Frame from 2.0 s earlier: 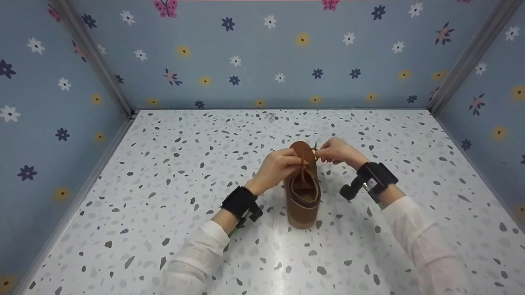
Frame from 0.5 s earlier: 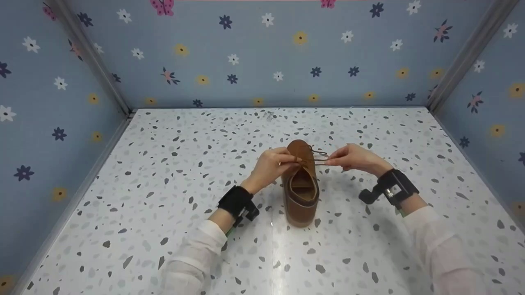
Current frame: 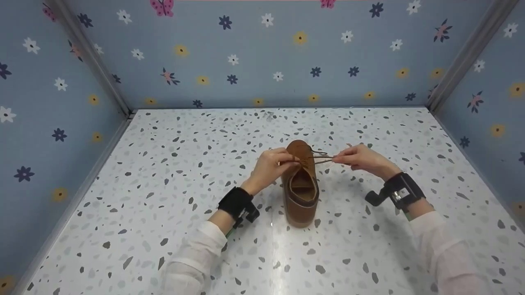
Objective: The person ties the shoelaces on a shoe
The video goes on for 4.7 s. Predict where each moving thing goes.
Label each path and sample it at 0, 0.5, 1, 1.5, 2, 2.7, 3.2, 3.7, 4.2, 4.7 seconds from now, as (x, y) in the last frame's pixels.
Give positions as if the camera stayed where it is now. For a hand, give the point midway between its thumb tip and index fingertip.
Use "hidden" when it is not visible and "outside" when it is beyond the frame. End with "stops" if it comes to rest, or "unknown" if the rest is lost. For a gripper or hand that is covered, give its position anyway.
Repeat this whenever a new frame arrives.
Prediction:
left hand: (290, 159) (291, 161) (291, 163) (289, 163) (286, 163) (285, 164) (284, 165) (283, 165) stops
right hand: (327, 158) (338, 155) (338, 151) (344, 151) (349, 154) (350, 154) stops

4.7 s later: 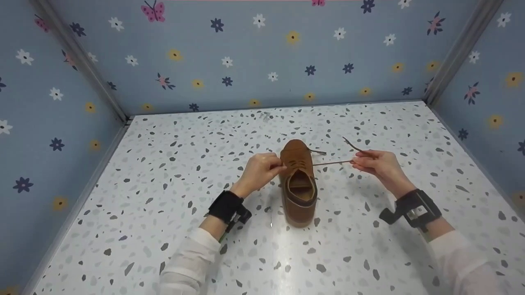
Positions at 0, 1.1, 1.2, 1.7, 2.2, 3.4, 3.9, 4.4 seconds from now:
right hand: (351, 152) (352, 154) (351, 154) (351, 155) (351, 155) (346, 150) (333, 152) (326, 154)

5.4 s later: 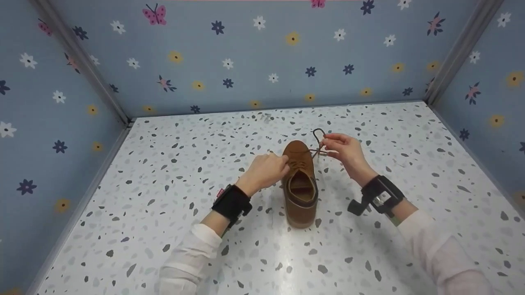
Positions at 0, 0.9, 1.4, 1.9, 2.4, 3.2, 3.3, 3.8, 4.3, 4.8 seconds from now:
brown shoelace: (313, 156) (293, 151) (289, 146) (284, 143) (285, 143) (289, 151) (292, 157) (293, 161) (290, 156) (286, 147)
left hand: (278, 162) (279, 164) (280, 166) (281, 167) (281, 167) (282, 165) (282, 165) (282, 163) (278, 151) (264, 145)
right hand: (318, 135) (280, 132) (272, 131) (264, 129) (270, 130) (285, 148) (286, 153) (287, 159) stops

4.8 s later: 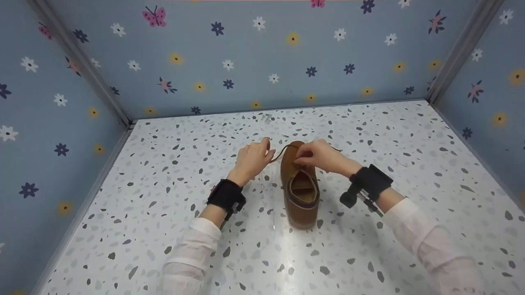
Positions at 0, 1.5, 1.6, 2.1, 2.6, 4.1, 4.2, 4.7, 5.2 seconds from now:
brown shoelace: (287, 147) (296, 155) (296, 155) (293, 152) (293, 154) (304, 162) (305, 162) (307, 166) (313, 177)
left hand: (265, 146) (288, 144) (286, 144) (275, 143) (279, 147) (297, 168) (298, 173) (313, 180) (323, 192)

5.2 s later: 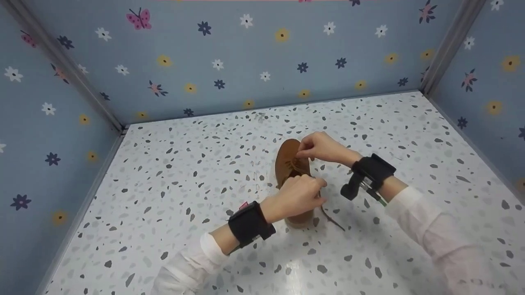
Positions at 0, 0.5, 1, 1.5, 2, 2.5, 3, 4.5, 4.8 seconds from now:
brown shoelace: (306, 175) (319, 197) (313, 180) (309, 174) stops
left hand: (317, 191) (316, 183) (299, 162) (279, 151) (287, 157) stops

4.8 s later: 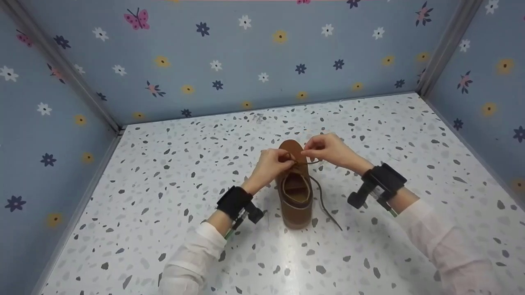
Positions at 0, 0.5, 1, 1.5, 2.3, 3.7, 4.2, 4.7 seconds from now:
brown shoelace: (308, 175) (308, 175) (306, 175) (304, 173) (302, 169) (300, 168) stops
right hand: (299, 151) (298, 166) (295, 171) (295, 169) (294, 164) (291, 160) stops

